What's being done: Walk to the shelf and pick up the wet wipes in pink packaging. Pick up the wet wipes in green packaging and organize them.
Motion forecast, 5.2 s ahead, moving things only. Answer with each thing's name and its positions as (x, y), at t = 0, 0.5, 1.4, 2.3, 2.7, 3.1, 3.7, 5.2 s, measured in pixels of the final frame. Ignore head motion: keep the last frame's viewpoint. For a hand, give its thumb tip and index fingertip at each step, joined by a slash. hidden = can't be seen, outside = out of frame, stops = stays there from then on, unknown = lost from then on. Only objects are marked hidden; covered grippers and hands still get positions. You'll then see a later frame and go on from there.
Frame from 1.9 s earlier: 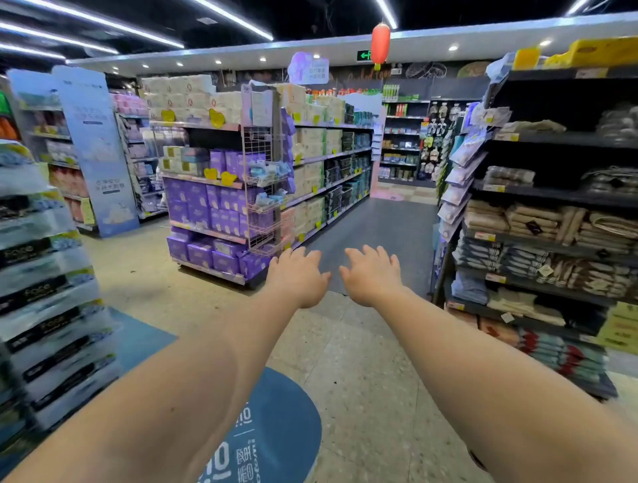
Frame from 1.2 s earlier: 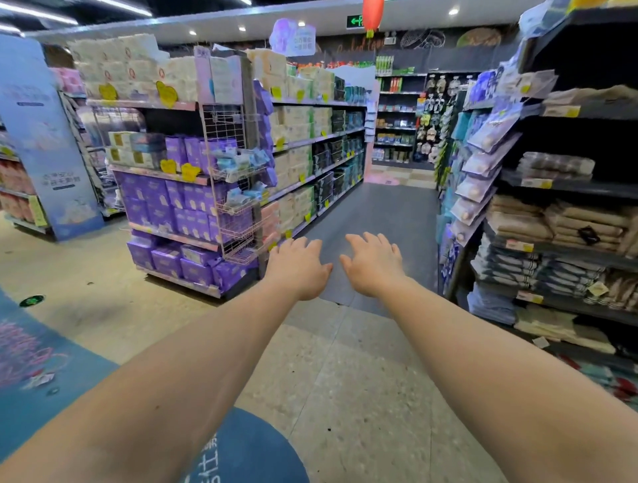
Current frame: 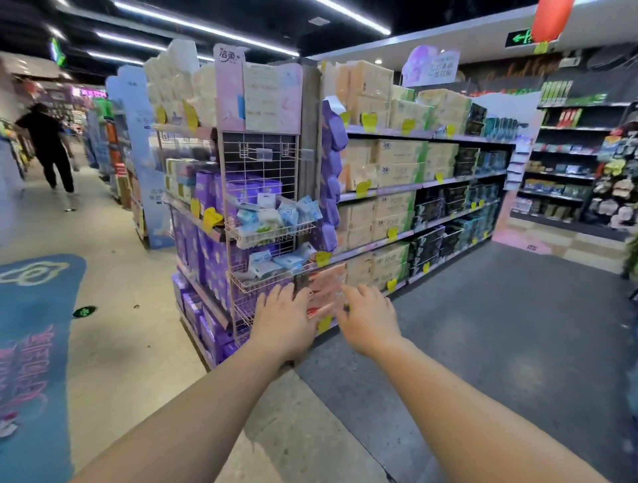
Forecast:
pink wet wipes pack: hidden hidden (266, 200) (262, 197) (259, 196) (257, 180) (238, 184) (236, 190)
left hand: (319, 311)/(305, 285) (337, 257)/(322, 242) (304, 220)/(293, 210) (271, 206)/(256, 201) (236, 202)/(236, 196) (259, 190)/(251, 188) (236, 191)/(233, 188) (233, 198)/(230, 197)
right hand: (336, 304)/(342, 283) (345, 250)/(342, 238) (313, 218)/(310, 209) (265, 208)/(257, 198) (260, 205)/(261, 208) (264, 191)/(258, 191) (270, 194)/(273, 198) (259, 225)/(255, 225)

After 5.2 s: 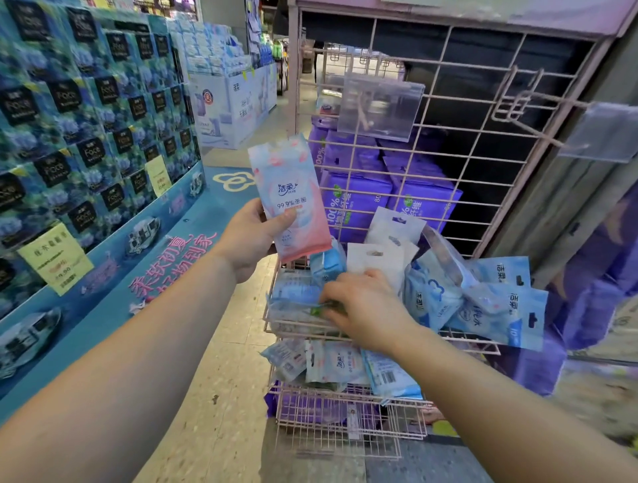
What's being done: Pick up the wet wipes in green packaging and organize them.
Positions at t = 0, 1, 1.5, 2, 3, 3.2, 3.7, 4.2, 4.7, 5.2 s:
pink wet wipes pack: (290, 199) (312, 227) (308, 227) (362, 222) (458, 195) (466, 202) (495, 201) (477, 203) (442, 206) (405, 230)
pink wet wipes pack: (461, 267) (461, 267) (461, 267) (480, 233) (478, 158) (488, 166) (523, 174) (495, 160) (469, 161) (426, 211)
green and white wet wipes pack: (375, 263) (389, 275) (398, 282) stops
flat blue wet wipes pack: (327, 263) (328, 269) (324, 272) (355, 296) stops
left hand: (294, 211)/(292, 203) (312, 267)/(310, 248) (308, 273)/(303, 253) (340, 226)/(347, 216) (396, 232)/(394, 231) (415, 250)/(399, 228) (418, 252)/(416, 211) (452, 277)/(426, 249) (451, 300)/(432, 283) (394, 222)/(390, 228)
right hand: (319, 305)/(316, 295) (354, 248)/(360, 259) (351, 286)/(361, 280) (499, 230)/(495, 241) (461, 222)/(490, 196) (471, 227)/(500, 203) (495, 226)/(520, 202) (480, 227)/(502, 202) (449, 229)/(466, 201) (412, 253)/(415, 263)

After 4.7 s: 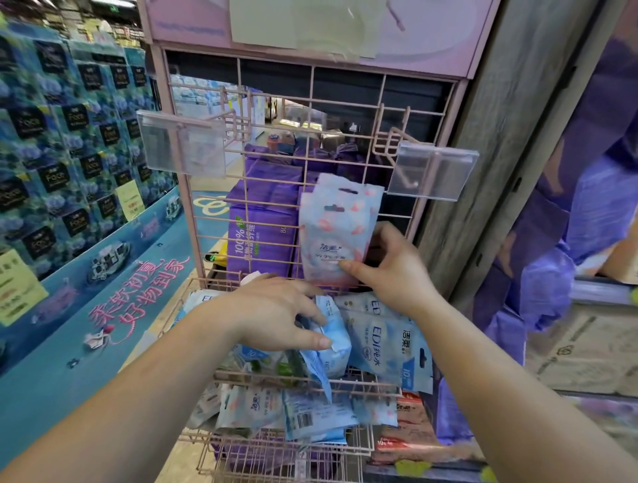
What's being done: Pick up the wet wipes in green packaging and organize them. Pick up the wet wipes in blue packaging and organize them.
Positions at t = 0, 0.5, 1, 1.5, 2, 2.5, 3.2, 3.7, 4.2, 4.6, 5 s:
pink wet wipes pack: (332, 239) (307, 263) (274, 262) stops
pink wet wipes pack: (357, 194) (326, 243) (209, 283) stops
green and white wet wipes pack: hidden hidden (276, 280) (314, 249) (287, 256) (268, 241) (188, 249) (209, 256) (183, 250) (186, 257) (180, 245)
green and white wet wipes pack: (269, 322) (269, 322) (269, 322) (269, 322) (269, 322) (269, 322) (258, 239) (224, 234) hidden hidden hidden
green and white wet wipes pack: (214, 356) (214, 356) (214, 356) (214, 356) (214, 356) (214, 356) (214, 356) (214, 356) (214, 356) (214, 356) (217, 323)
flat blue wet wipes pack: (246, 334) (246, 334) (246, 334) (246, 334) (246, 334) (246, 334) (246, 334) (246, 334) (200, 311) (217, 341) (217, 341)
flat blue wet wipes pack: (327, 344) (310, 339) stops
left hand: (332, 340)/(329, 319) (282, 256)/(284, 261) (233, 275)/(247, 266) (253, 276)/(257, 255) (268, 235)/(260, 242) (267, 259)/(273, 230) (180, 238)/(202, 235) (204, 258)/(221, 247) (178, 245)/(198, 238) (182, 252)/(201, 245) (176, 253)/(193, 247)
right hand: (342, 262)/(356, 234) (319, 286)/(329, 295) (279, 294)/(283, 288) (338, 231)/(329, 236) (310, 233)/(307, 248) (273, 233)/(275, 223) (285, 206)/(295, 221) (235, 205)/(224, 211) (257, 294)/(271, 298) (283, 294)/(271, 266) (224, 326)/(219, 316)

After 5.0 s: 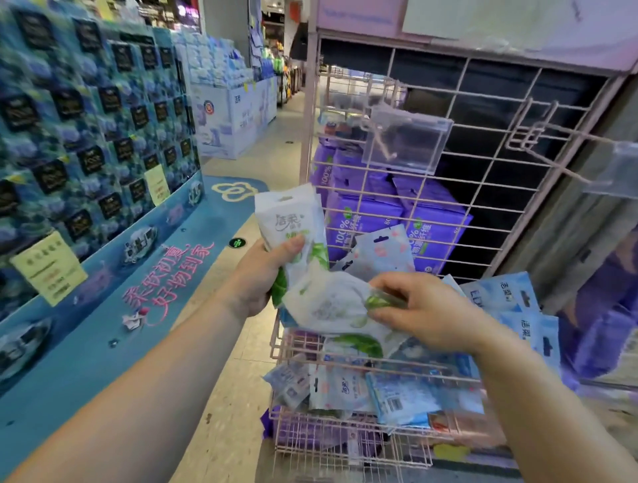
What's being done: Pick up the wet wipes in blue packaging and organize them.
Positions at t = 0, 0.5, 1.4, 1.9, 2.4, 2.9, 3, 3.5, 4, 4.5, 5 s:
pink wet wipes pack: (382, 254) (382, 254) (382, 254) (382, 254) (382, 254) (382, 254) (382, 254) (404, 258) (419, 260) (407, 259) (407, 259)
pink wet wipes pack: (347, 265) (347, 265) (347, 265) (347, 265) (347, 265) (347, 265) (347, 265) (393, 265) (399, 259) hidden hidden
green and white wet wipes pack: (293, 234) (339, 268) (289, 248) (287, 247) (313, 251) (311, 274) (302, 275) (307, 277) (344, 273) (336, 287) (337, 289)
green and white wet wipes pack: (341, 311) (339, 277) hidden hidden hidden hidden hidden hidden hidden hidden hidden
thick blue wet wipes pack: hidden hidden (318, 308) (316, 316) (476, 245) (507, 280) stops
left hand: (307, 242)/(310, 237) (319, 240)/(346, 247) (295, 262)/(294, 236) (291, 258)/(296, 234) (315, 262)/(319, 242) (311, 285)/(310, 256) (305, 289)/(302, 256) (310, 289)/(310, 258) (344, 291)/(333, 249) (328, 312)/(326, 273) (335, 319)/(337, 273)
right hand: (365, 314)/(360, 305) (335, 271)/(341, 249) (313, 324)/(336, 294) (317, 340)/(339, 297) (467, 277)/(508, 227) (387, 268)/(381, 245) (358, 273)/(347, 259) (403, 249)/(396, 246) (415, 237)/(406, 229) (351, 289)/(351, 275) (337, 305)/(340, 262)

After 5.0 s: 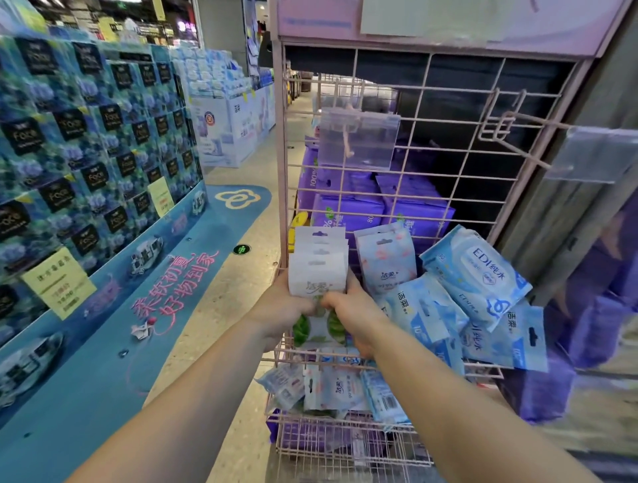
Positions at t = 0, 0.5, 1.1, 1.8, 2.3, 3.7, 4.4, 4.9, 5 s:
green and white wet wipes pack: (319, 289) (318, 295) (318, 294) (326, 273) (324, 277) (304, 306) stops
flat blue wet wipes pack: (414, 314) (405, 322) (403, 324) (404, 323) (402, 323) (435, 324) (332, 298) (307, 276) (309, 282)
flat blue wet wipes pack: hidden hidden hidden hidden hidden (455, 277) (305, 221) (275, 205) (278, 202)
thick blue wet wipes pack: (476, 274) (476, 274) (476, 274) (476, 274) (476, 274) hidden (439, 314) (397, 298) (383, 306)
left hand: (320, 318)/(322, 273) (319, 310)/(284, 271) (304, 310)/(291, 283) (343, 311)/(307, 247) (354, 320)/(295, 246) (413, 339)/(414, 311) (320, 300)/(314, 273) (299, 279)/(290, 252) (300, 279)/(292, 249)
right hand: (322, 305)/(325, 262) (409, 323)/(440, 284) (410, 330)/(422, 286) (411, 330)/(426, 286) (414, 324)/(420, 291) (448, 283)/(435, 277) (429, 323)/(465, 301) (402, 328)/(407, 282) (366, 344)/(362, 299)

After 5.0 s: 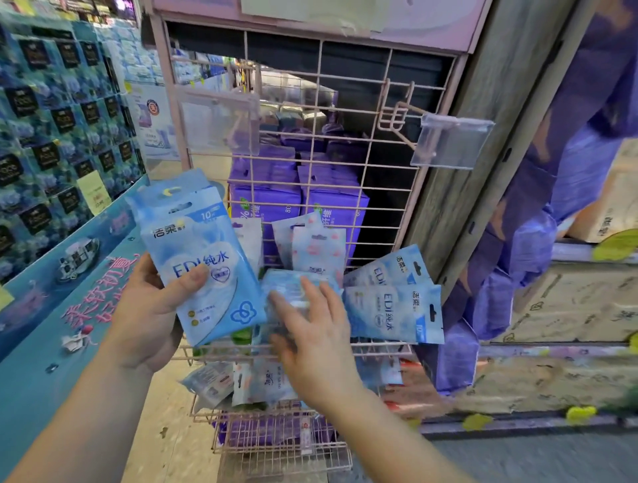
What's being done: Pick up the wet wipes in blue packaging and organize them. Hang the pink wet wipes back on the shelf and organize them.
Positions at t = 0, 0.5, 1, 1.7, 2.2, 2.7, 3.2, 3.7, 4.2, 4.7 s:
flat blue wet wipes pack: (204, 274) (286, 290) (372, 287) (387, 286) (379, 281) (378, 278) (379, 282) stops
flat blue wet wipes pack: (169, 191) (280, 209) hidden hidden hidden hidden hidden hidden hidden hidden
flat blue wet wipes pack: (396, 314) (397, 310) (418, 214) hidden hidden hidden hidden hidden hidden hidden
flat blue wet wipes pack: (389, 271) (389, 271) (389, 271) (423, 237) (389, 232) (382, 230) (378, 228) stops
left hand: (198, 271)/(195, 242) (290, 296)/(285, 273) (375, 297)/(367, 269) (390, 293)/(372, 271) (387, 290)/(364, 258) (386, 291)/(368, 264) (379, 295)/(364, 263) (331, 306)/(339, 294) (257, 321)/(258, 306) (271, 378)/(271, 359)
right hand: (278, 334)/(273, 290) (408, 312)/(428, 326) (399, 217)/(393, 213) (404, 242)/(402, 237) (400, 246)/(389, 236) (383, 282)/(382, 262) (379, 293)/(383, 263) (364, 303)/(375, 273) (296, 329)/(311, 272) (321, 401)/(327, 406)

